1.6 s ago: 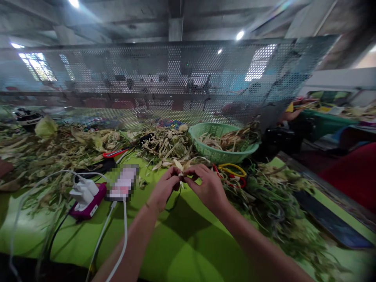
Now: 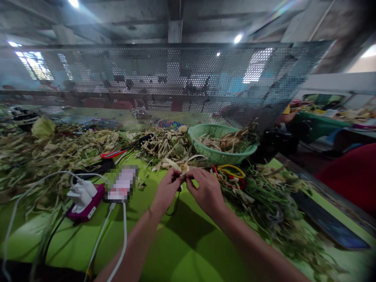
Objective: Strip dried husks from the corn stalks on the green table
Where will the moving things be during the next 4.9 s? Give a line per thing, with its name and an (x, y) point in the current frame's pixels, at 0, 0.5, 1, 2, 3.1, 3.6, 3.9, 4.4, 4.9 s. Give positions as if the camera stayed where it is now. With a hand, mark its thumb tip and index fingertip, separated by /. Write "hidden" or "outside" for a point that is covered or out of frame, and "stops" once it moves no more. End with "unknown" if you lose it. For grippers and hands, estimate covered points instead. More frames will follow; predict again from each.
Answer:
thin stalk piece with pale husk strips: (182, 173) (181, 172) (180, 173) (174, 175) (181, 181) (182, 170) (183, 172) (179, 180) (185, 178)
thick yellow-green corn husk bundle: hidden hidden (147, 153) (147, 153) (165, 154) (168, 157) stops
left hand: (186, 176)/(182, 178) (184, 175)/(181, 177) (182, 175)/(179, 177) (177, 174)/(177, 172) (180, 181)/(181, 180) (180, 177)/(181, 172) (184, 180)/(185, 175) (184, 182)/(186, 180) (190, 185)/(192, 184)
right hand: (190, 177)/(188, 179) (190, 179)/(187, 181) (187, 179)/(185, 182) (176, 183)/(175, 181) (183, 149)/(179, 147) (184, 167)/(186, 172) (185, 167)/(187, 169) (181, 175)/(179, 173) (185, 168)/(187, 169)

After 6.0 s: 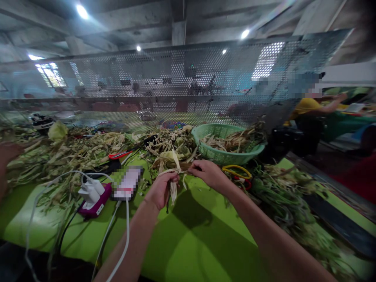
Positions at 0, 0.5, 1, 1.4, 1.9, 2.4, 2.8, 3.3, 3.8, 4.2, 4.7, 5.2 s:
thin stalk piece with pale husk strips: (177, 174) (184, 175) (177, 173) (176, 167) (169, 169) (175, 169) (175, 172) (178, 173) (184, 177) (181, 177) (185, 179) (184, 178)
left hand: (180, 174)/(179, 174) (190, 179)/(192, 177) (180, 170)/(181, 170) (177, 168)/(177, 164) (173, 167)/(172, 166) (176, 168)/(177, 167) (177, 169)/(177, 173) (180, 173)/(182, 174) (187, 179)/(192, 180) (186, 181)/(190, 184) (192, 184)/(195, 187) (189, 178)/(195, 183)
right hand: (190, 170)/(193, 174) (186, 168)/(190, 171) (189, 163)/(191, 161) (175, 179)/(180, 185) (174, 189)/(177, 195) (182, 171)/(182, 171) (182, 172)/(184, 173) (184, 171)/(183, 173) (184, 170)/(186, 170) (183, 173)/(182, 163) (183, 170)/(185, 171) (187, 164)/(188, 161)

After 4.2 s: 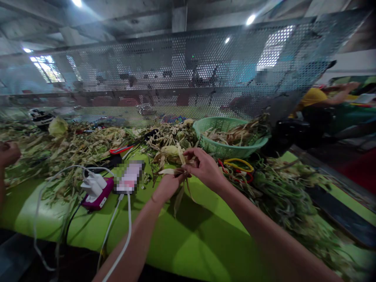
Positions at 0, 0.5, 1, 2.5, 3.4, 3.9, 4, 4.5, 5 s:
thin stalk piece with pale husk strips: (183, 171) (186, 173) (186, 171) (177, 166) (178, 164) (216, 111) hidden hidden hidden
thick yellow-green corn husk bundle: (172, 152) (172, 152) (172, 152) (172, 152) (172, 152) (172, 152) (172, 152) (172, 149) (192, 137)
left hand: (187, 175)/(192, 177) (194, 178)/(197, 180) (190, 172)/(196, 176) (179, 162)/(177, 167) (180, 163)/(180, 162) (160, 156)/(158, 152) (161, 158)/(155, 152) (160, 156)/(155, 146) (175, 158)/(176, 154)
right hand: (185, 167)/(184, 156) (185, 164)/(187, 165) (188, 158)/(189, 155) (185, 166)/(186, 168) (184, 165)/(188, 170) (218, 132)/(218, 131) (212, 137)/(211, 134) (180, 151)/(179, 144) (200, 137)/(198, 141)

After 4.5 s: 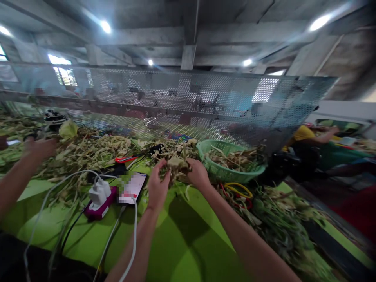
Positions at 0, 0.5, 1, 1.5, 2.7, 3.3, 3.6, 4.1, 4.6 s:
thick yellow-green corn husk bundle: (177, 165) (198, 158) (187, 166) (186, 168) (183, 168) (185, 171) (180, 171) (172, 164) (189, 172)
left hand: (168, 171)/(164, 161) (182, 175)/(182, 171) (191, 186)/(186, 178) (187, 183)/(183, 179) (184, 180)/(173, 168) (183, 178)/(181, 172) (180, 177)/(179, 176) (169, 170)/(172, 173) (185, 178)/(184, 180)
right hand: (185, 168)/(184, 161) (207, 159)/(204, 162) (199, 174)/(195, 176) (196, 178)/(198, 180) (192, 182)/(189, 176) (191, 187)/(194, 190) (190, 186)/(194, 190) (198, 180)/(200, 185) (192, 181)/(195, 182)

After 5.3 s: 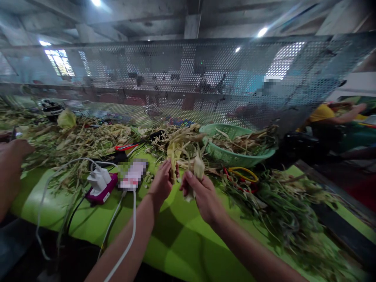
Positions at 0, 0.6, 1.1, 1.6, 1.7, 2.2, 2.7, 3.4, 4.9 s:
thick yellow-green corn husk bundle: (189, 157) (188, 158) (188, 156) (188, 153) (189, 153) (198, 160) (199, 160) (196, 159) (188, 152)
right hand: (186, 171)/(184, 182) (188, 169)/(189, 169) (187, 170)/(189, 178) (205, 159)/(206, 157) (205, 158)/(207, 155) (206, 159)/(209, 160) (203, 162)/(207, 159) (201, 168)/(203, 166) (194, 166)/(195, 167)

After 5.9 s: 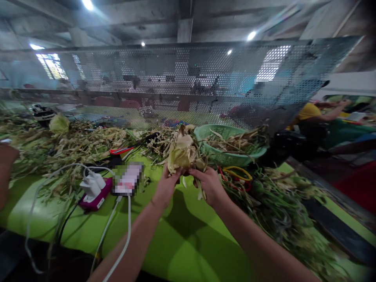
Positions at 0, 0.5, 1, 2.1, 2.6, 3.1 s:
thick yellow-green corn husk bundle: (182, 155) (179, 153) (180, 153) (185, 154) (184, 154) (189, 158)
right hand: (188, 169)/(189, 171) (187, 167)/(187, 169) (188, 168)/(188, 170) (181, 171)/(179, 170) (181, 173)/(180, 172) (185, 174)/(186, 177)

